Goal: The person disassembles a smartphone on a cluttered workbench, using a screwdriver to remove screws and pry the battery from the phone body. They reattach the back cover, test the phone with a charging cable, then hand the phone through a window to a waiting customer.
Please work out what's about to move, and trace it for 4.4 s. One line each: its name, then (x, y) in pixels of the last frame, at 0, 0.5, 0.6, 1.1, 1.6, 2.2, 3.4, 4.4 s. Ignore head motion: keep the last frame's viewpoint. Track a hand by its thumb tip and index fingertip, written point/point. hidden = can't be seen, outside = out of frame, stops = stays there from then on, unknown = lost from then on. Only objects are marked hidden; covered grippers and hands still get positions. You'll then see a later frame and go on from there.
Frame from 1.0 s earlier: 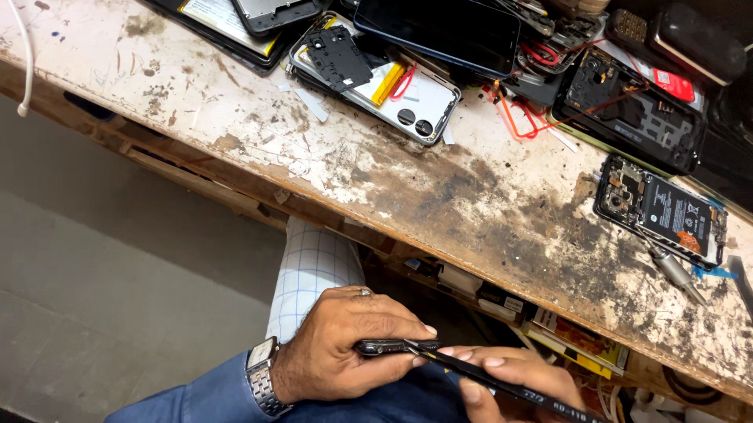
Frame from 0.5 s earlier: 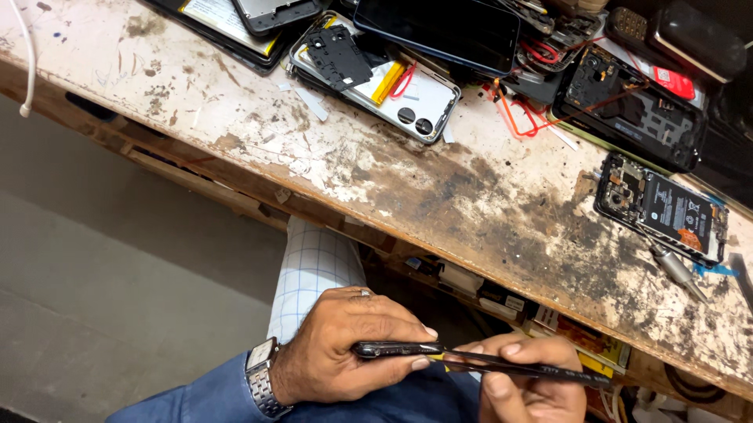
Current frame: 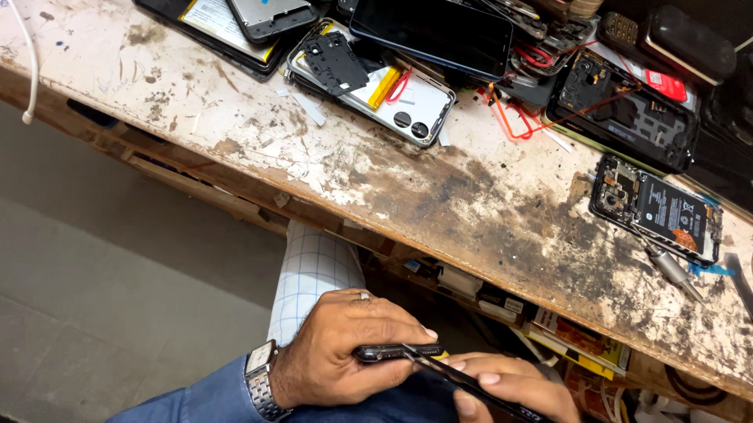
black smartphone: (397, 351) (395, 352) (395, 352) (395, 352) (392, 353) (395, 356) hidden (140, 180)
black tweezers: (485, 392) (510, 376) (510, 384) (503, 380) (510, 395) (492, 400) (587, 241) hidden
left hand: (408, 364)/(425, 337) (411, 367)/(427, 337) (410, 366)/(426, 337) (409, 366)/(426, 337) (408, 389)/(422, 368) (411, 393)/(424, 373) (411, 377)/(433, 365) (172, 244)/(153, 190)
right hand: (465, 378)/(493, 368) (480, 371)/(500, 355) (477, 372)/(500, 360) (476, 379)/(497, 362) (475, 390)/(486, 373) (470, 387)/(484, 377) (586, 260)/(598, 222) (166, 205)/(149, 192)

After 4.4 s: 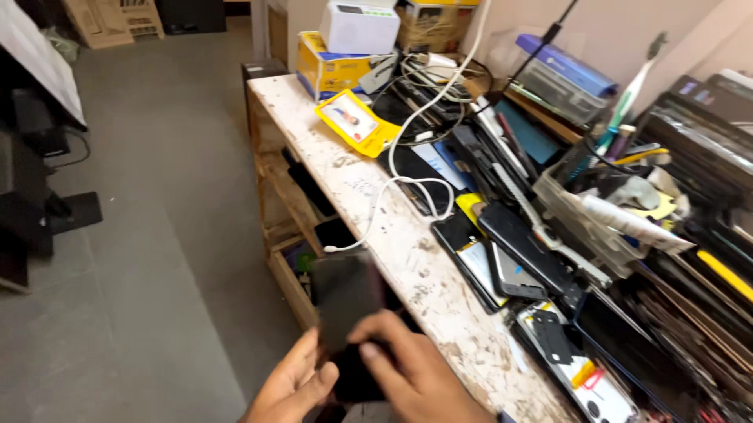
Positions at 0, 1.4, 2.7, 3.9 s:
black smartphone: (349, 317) (365, 231) (381, 231) (387, 156)
white charging cable: (394, 174) (424, 175) (427, 181) (415, 138)
left hand: (332, 376)/(336, 320) (358, 240)/(370, 232) (378, 246)/(386, 238) (401, 179)/(401, 164)
right hand: (368, 353)/(359, 335) (431, 303)/(429, 279) (437, 276)/(441, 280) (464, 371)/(487, 323)

